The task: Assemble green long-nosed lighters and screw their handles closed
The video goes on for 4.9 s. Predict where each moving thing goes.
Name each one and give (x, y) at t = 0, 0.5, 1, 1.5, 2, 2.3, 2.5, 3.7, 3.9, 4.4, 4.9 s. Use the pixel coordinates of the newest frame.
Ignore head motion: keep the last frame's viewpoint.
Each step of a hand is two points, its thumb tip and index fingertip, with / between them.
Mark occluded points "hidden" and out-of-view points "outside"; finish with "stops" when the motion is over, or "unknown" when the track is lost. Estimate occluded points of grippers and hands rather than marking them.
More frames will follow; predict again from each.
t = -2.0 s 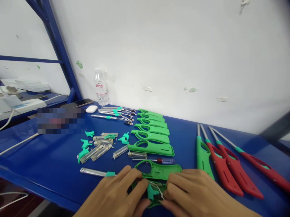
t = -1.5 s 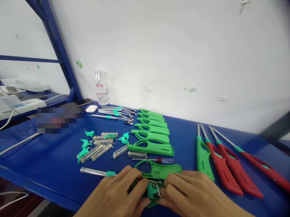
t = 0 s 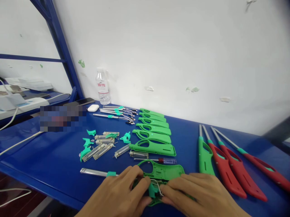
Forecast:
left hand: (145, 193)/(147, 185) (144, 194)/(145, 188) (144, 193)/(145, 189) (143, 193)/(145, 190) (144, 193)/(146, 188) (144, 196)/(148, 185) (144, 196)/(148, 186) (146, 193)/(150, 185) stops
right hand: (171, 196)/(163, 195) (169, 194)/(162, 194) (170, 198)/(161, 195) (165, 200)/(159, 192) (165, 196)/(161, 193) (165, 196)/(162, 199) (164, 197)/(161, 199) (162, 198)/(166, 200) (163, 195)/(167, 198) (165, 189)/(167, 199) (165, 190)/(168, 198)

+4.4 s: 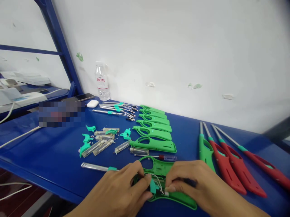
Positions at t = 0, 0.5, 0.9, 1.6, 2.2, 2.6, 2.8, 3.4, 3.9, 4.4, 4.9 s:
left hand: (146, 184)/(151, 179) (146, 188)/(151, 180) (145, 188)/(150, 180) (146, 190)/(151, 179) (145, 184)/(152, 171) (125, 165)/(132, 176) (125, 168)/(131, 180) (123, 169)/(139, 183) (124, 169)/(136, 183) (128, 170)/(137, 178) (135, 174)/(139, 183)
right hand: (165, 185)/(167, 195) (165, 186)/(169, 194) (165, 184)/(168, 196) (166, 183)/(168, 199) (165, 185)/(167, 199) (165, 185)/(168, 200) (164, 185)/(167, 200) (165, 185)/(167, 198) (165, 187)/(166, 199) (169, 173)/(163, 174) (167, 182)/(165, 182)

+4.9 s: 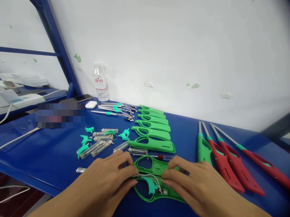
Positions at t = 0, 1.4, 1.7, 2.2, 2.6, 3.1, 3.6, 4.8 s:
left hand: (133, 175)/(138, 183) (137, 173)/(140, 179) (136, 173)/(139, 180) (136, 173)/(139, 181) (136, 174)/(139, 182) (128, 167)/(139, 165) (126, 160)/(133, 165) (130, 159)/(135, 167)
right hand: (166, 182)/(163, 182) (160, 193)/(153, 179) (160, 192)/(153, 180) (164, 193)/(156, 187) (166, 180)/(160, 180) (174, 167)/(165, 163) (173, 166)/(168, 167) (167, 171)/(164, 166)

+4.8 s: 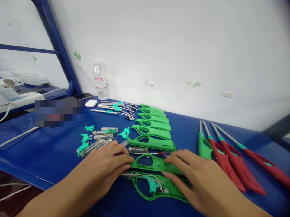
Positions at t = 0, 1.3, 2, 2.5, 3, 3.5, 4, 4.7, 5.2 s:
green lighter half with metal nozzle and trigger: (155, 186) (155, 186) (155, 186) (149, 192) stops
green handle cover half: (159, 165) (171, 157) (167, 163) (162, 168) (160, 170) (158, 170) stops
clear gas tank: (139, 150) (139, 150) (139, 150) (139, 150) (139, 150) (128, 151) (147, 146) (162, 162) (161, 165)
left hand: (130, 157)/(135, 166) (135, 171)/(139, 172) (134, 172)/(138, 181) (113, 142)/(118, 141) (103, 140)/(107, 142) (94, 134)/(98, 138) (99, 129)/(104, 130) (71, 146)/(75, 147) (78, 150)/(76, 153)
right hand: (167, 171)/(164, 165) (184, 162)/(172, 154) (169, 166)/(169, 162) (165, 173)/(164, 163) (163, 161)/(153, 160) (131, 153)/(134, 153) (151, 146)/(144, 147) (162, 169)/(160, 162) (161, 173)/(159, 164)

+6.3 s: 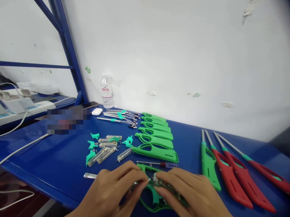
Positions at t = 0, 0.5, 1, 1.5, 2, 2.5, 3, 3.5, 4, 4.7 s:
green lighter half with metal nozzle and trigger: (156, 198) (156, 198) (156, 198) (158, 195) (149, 195) (149, 196) (150, 200) stops
green handle cover half: (154, 170) (154, 170) (154, 170) (154, 170) (161, 174) stops
clear gas tank: (165, 186) (160, 194) (160, 191) (171, 168) (171, 178) (168, 195) (170, 200) (168, 184) (165, 186) (163, 188)
right hand: (163, 188)/(156, 177) (160, 198)/(156, 190) (158, 189)/(156, 183) (164, 178)/(163, 169) (169, 176)/(164, 178) (166, 188)/(157, 185) (168, 189)/(158, 192) (161, 192)/(157, 176) (160, 190)/(158, 182) (158, 194)/(157, 187)

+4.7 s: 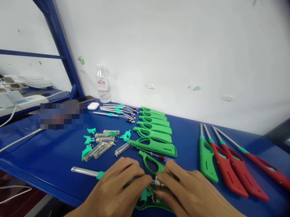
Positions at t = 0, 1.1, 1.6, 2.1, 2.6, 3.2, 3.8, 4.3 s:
clear gas tank: (161, 182) (161, 183) (161, 179) (160, 180) (159, 181) (157, 181) (161, 175) (158, 178)
left hand: (137, 179)/(152, 182) (142, 181)/(152, 188) (142, 173)/(151, 181) (145, 177)/(154, 185) (145, 178)/(154, 185) (143, 177)/(153, 190) (142, 171)/(151, 177) (141, 175)/(150, 182)
right hand: (156, 187)/(155, 181) (160, 187)/(159, 184) (165, 185)/(157, 175) (163, 187)/(156, 178) (162, 189)/(156, 178) (159, 191)/(154, 181) (163, 182)/(155, 169) (160, 189)/(153, 174)

